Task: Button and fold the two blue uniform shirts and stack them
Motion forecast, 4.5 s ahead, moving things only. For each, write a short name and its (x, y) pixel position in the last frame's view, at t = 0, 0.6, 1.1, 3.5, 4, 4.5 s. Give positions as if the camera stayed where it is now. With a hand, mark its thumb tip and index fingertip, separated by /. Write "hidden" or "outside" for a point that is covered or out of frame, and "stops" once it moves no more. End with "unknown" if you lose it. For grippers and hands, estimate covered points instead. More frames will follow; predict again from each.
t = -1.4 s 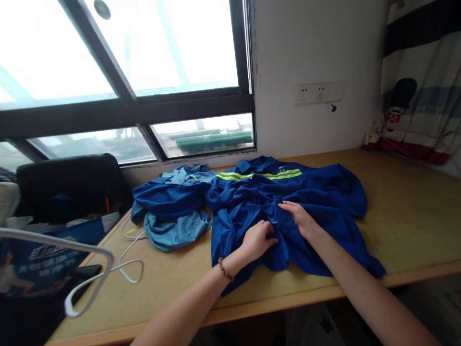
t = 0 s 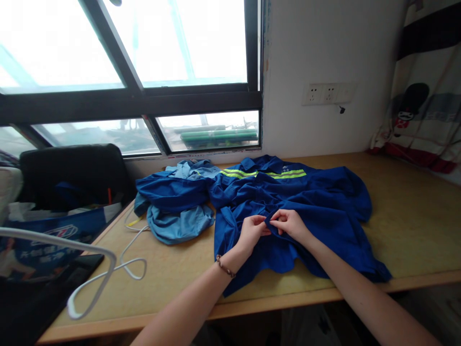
dark blue uniform shirt: (285, 211) (285, 211) (284, 211) (292, 243) (290, 237) (294, 243)
left hand: (273, 220)/(270, 221) (267, 221)/(262, 223) (267, 225)/(261, 219) (233, 304)/(240, 268) (249, 211)/(240, 200) (250, 215)/(242, 203)
right hand: (271, 222)/(272, 222) (269, 227)/(272, 225) (268, 221)/(272, 229) (367, 214)/(362, 210) unknown

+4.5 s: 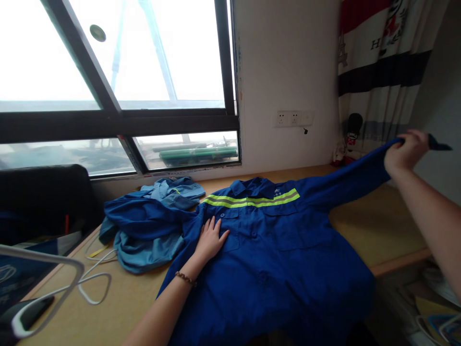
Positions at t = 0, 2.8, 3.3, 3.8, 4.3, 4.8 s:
dark blue uniform shirt: (265, 252) (267, 245) (261, 246) (254, 249) (251, 247) (267, 249)
left hand: (228, 231)/(221, 219) (217, 210)/(215, 197) (195, 195)/(191, 193) (138, 188)/(144, 188) (168, 178)/(175, 174) unknown

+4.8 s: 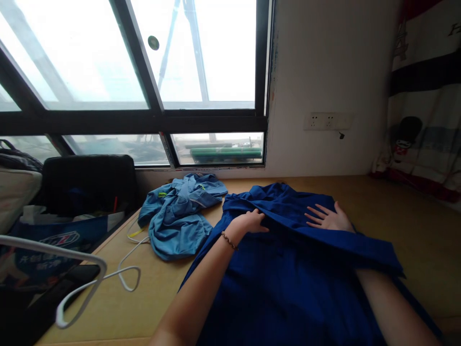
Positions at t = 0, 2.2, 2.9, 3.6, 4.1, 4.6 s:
dark blue uniform shirt: (292, 261) (278, 257) (281, 260) (280, 260) (284, 265) (277, 256)
right hand: (334, 202)/(317, 204) (295, 235)/(291, 226) (344, 208)/(334, 211) (324, 214)/(325, 203) (305, 231)/(306, 219) (283, 191)/(289, 194)

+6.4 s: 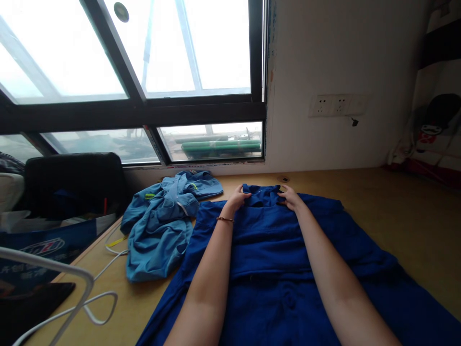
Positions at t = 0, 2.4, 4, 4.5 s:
dark blue uniform shirt: (275, 264) (276, 266) (286, 257) (299, 303)
left hand: (253, 196)/(250, 188) (244, 228)/(243, 215) (201, 163)/(191, 153) outside/(191, 345)
right hand: (276, 193)/(280, 184) (276, 192)/(277, 190) (365, 149)/(366, 143) (448, 331)/(425, 314)

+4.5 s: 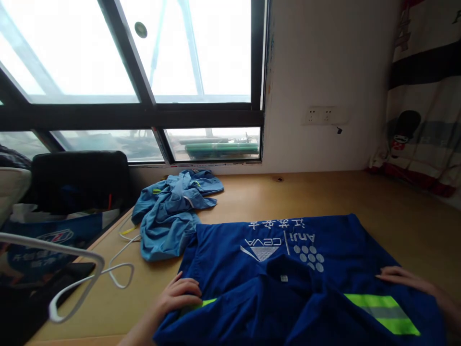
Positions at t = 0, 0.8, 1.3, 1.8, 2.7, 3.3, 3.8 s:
dark blue uniform shirt: (288, 274) (288, 247) (286, 241) (292, 254) (284, 249) (286, 250) (286, 253)
left hand: (197, 306)/(201, 305) (215, 243)/(231, 235) (222, 211)/(228, 209) (210, 305)/(228, 287) (268, 259)/(267, 269) (255, 257)/(257, 256) unknown
right hand: (397, 290)/(383, 279) (358, 251)/(337, 229) (348, 216)/(332, 208) (398, 284)/(365, 260) (286, 270)/(284, 259) (287, 300)/(276, 299) (291, 298)/(283, 283)

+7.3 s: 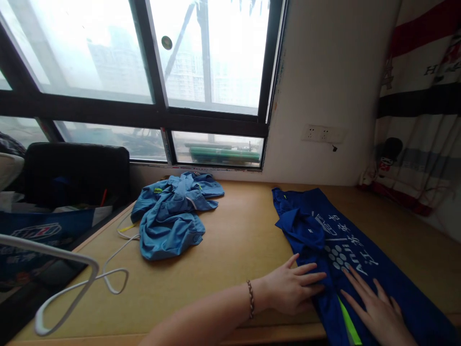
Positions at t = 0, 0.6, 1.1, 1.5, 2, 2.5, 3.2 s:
dark blue uniform shirt: (342, 255) (374, 244) (362, 235) stops
light blue uniform shirt: (174, 211) (174, 211) (174, 211) (173, 211) (237, 240) (250, 250) (243, 257)
left hand: (314, 307)/(326, 293) (318, 322)/(330, 303) (265, 251)/(270, 238) (192, 222)/(190, 220) (259, 332)/(286, 338) (237, 236)/(228, 227) (258, 246)/(258, 235)
right hand: (347, 295)/(345, 271) (365, 259)/(363, 245) (369, 221)/(367, 216) (269, 225)/(264, 222) (274, 220)/(275, 217) (297, 219)/(300, 222) (357, 291)/(366, 273)

